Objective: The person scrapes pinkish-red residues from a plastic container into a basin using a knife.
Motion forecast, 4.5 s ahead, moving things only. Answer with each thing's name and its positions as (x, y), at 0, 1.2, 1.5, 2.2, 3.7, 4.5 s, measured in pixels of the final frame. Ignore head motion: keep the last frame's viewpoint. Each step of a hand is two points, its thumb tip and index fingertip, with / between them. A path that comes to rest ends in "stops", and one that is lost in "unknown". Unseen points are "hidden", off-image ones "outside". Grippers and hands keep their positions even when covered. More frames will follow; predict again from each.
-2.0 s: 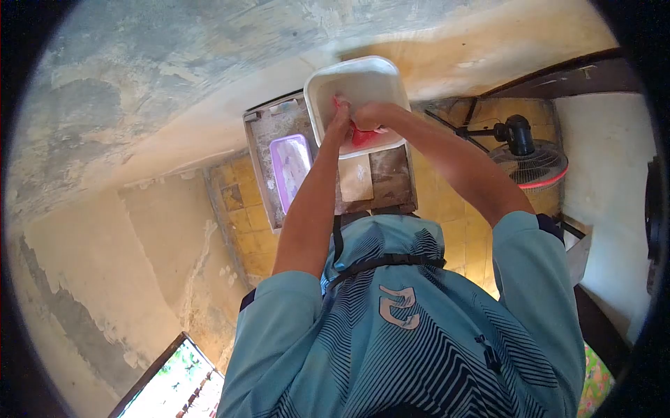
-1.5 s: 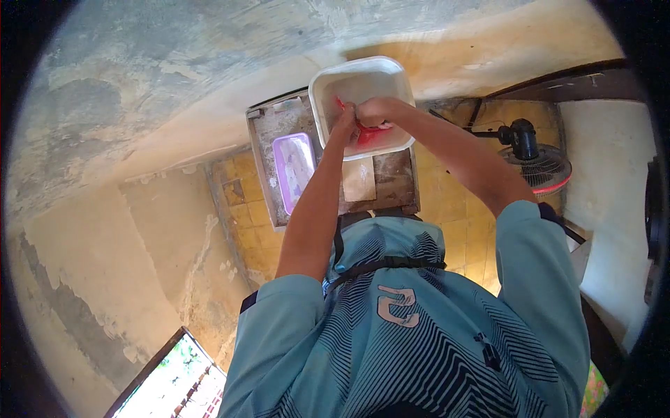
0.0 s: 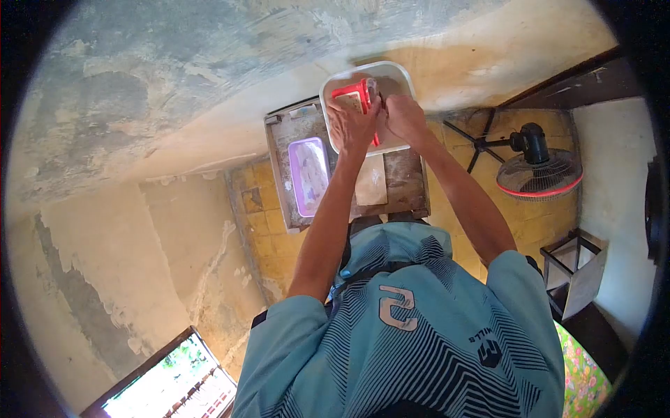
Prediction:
red plastic container: (358, 108) (364, 103) (360, 104) (362, 106) (364, 90) (364, 101)
knife with black and green handle: (381, 106) (396, 115) (399, 120) (395, 113) (431, 123) (388, 143)
left hand: (379, 102)/(336, 102) (377, 99)/(339, 98) (375, 98)/(337, 100) (378, 103)/(336, 99) (376, 114)/(345, 79) (363, 122)/(336, 84)
right hand: (390, 112)/(390, 109) (395, 114)/(394, 121) (398, 116)/(399, 127) (398, 117)/(393, 118) (432, 134)/(430, 116) (391, 139)/(381, 141)

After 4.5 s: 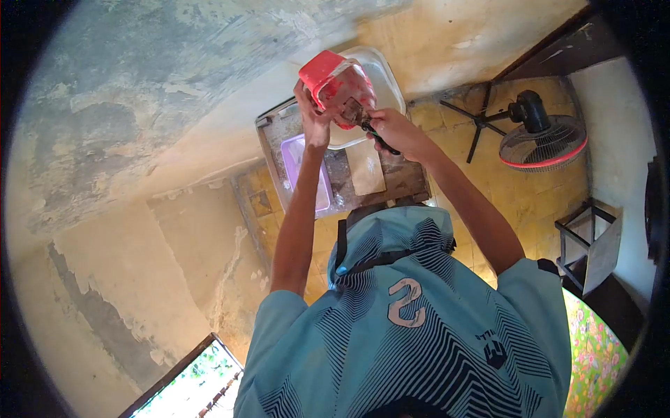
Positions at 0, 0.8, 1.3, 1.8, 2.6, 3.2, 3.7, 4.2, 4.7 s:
knife with black and green handle: (368, 127) (363, 106) (366, 107) (357, 94) (366, 113) (353, 113) (351, 106) (356, 106) (362, 107)
left hand: (338, 110)/(308, 78) (331, 99)/(312, 84) (329, 95)/(321, 81) (327, 97)/(318, 84) (330, 92)/(320, 83) (343, 95)/(327, 92) (341, 103)/(325, 97) (339, 100)/(328, 99) (341, 103)/(321, 99)
right hand: (370, 123)/(362, 126) (374, 119)/(368, 105) (383, 125)/(375, 116) (372, 114)/(368, 106) (363, 113)/(361, 108) (356, 121)/(358, 117) (348, 119)/(356, 120) (350, 111)/(356, 115) (361, 108)/(355, 100)

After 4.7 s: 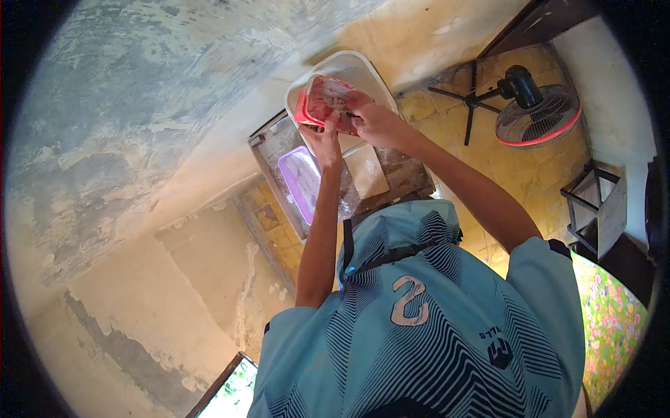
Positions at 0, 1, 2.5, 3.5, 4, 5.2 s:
red plastic container: (334, 104) (333, 105) (327, 105) (346, 98) (325, 94) (316, 98)
knife with black and green handle: (353, 116) (361, 123) (352, 128) (360, 118) (363, 114) (369, 110)
left hand: (331, 114)/(310, 112) (333, 119)/(311, 114) (342, 120)/(306, 110) (358, 113)/(328, 99) (338, 114)/(303, 93) (332, 107)/(295, 98)
right hand: (352, 118)/(344, 110) (346, 115)/(347, 121) (348, 116)/(334, 115) (367, 122)/(369, 120) (376, 118)/(374, 114) (378, 115)/(378, 106)

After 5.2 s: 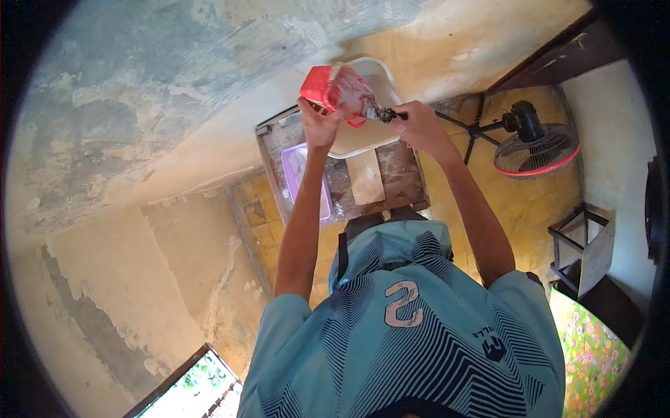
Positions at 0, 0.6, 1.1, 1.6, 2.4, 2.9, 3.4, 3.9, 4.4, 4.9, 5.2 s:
red plastic container: (336, 94) (334, 88) (338, 92) (358, 106) (360, 92) (361, 104) (361, 108) (344, 94) (325, 95) (320, 96) (331, 100)
knife with black and green handle: (385, 114) (369, 111) (377, 102) (396, 116) (394, 121) (393, 123) (393, 122) (395, 125) hidden hidden hidden
left hand: (350, 105)/(317, 91) (327, 104)/(308, 88) (343, 100)/(315, 86) (374, 114)/(341, 101) (364, 117)/(339, 81) (368, 128)/(341, 94) (379, 122)/(353, 94) (355, 116)/(323, 86) (346, 111)/(298, 90) (332, 111)/(292, 92) (346, 123)/(304, 93)
right hand: (393, 119)/(393, 112) (375, 122)/(370, 106) (390, 112)/(374, 105) (413, 127)/(403, 112) (404, 131)/(402, 121) (402, 131)/(397, 119) (403, 131)/(399, 121) (403, 133)/(399, 124) (374, 127)/(376, 120) (373, 114)/(368, 105) (360, 102)/(362, 96)

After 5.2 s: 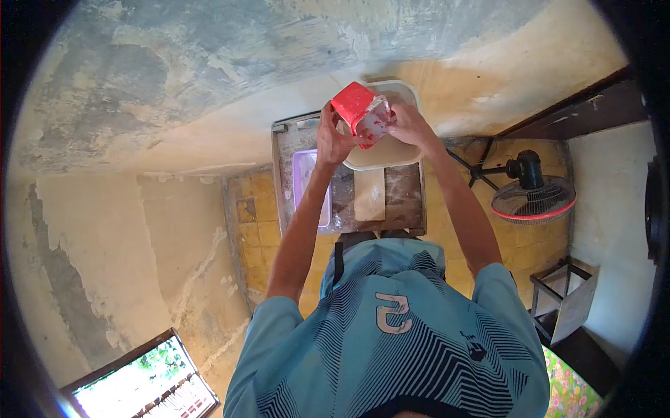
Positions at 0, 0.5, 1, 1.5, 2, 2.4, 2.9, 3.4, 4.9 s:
red plastic container: (361, 113) (369, 115) (371, 116) (377, 118) (378, 121) (379, 120) (365, 139) (353, 219) (355, 200)
left hand: (372, 138)/(338, 99) (367, 140)/(345, 105) (361, 136)/(346, 110) (358, 117)/(353, 105) (355, 117)/(353, 106) (355, 119)/(353, 106) (338, 140)/(335, 120) (334, 222)/(333, 203) (298, 215)/(295, 212)
right hand: (387, 121)/(390, 116) (395, 127)/(399, 127) (395, 127)/(399, 127) (399, 115)/(401, 120) (401, 117)/(405, 125) (401, 114)/(406, 123) (394, 136)/(400, 143) (374, 219)/(381, 218) (353, 208)/(356, 202)

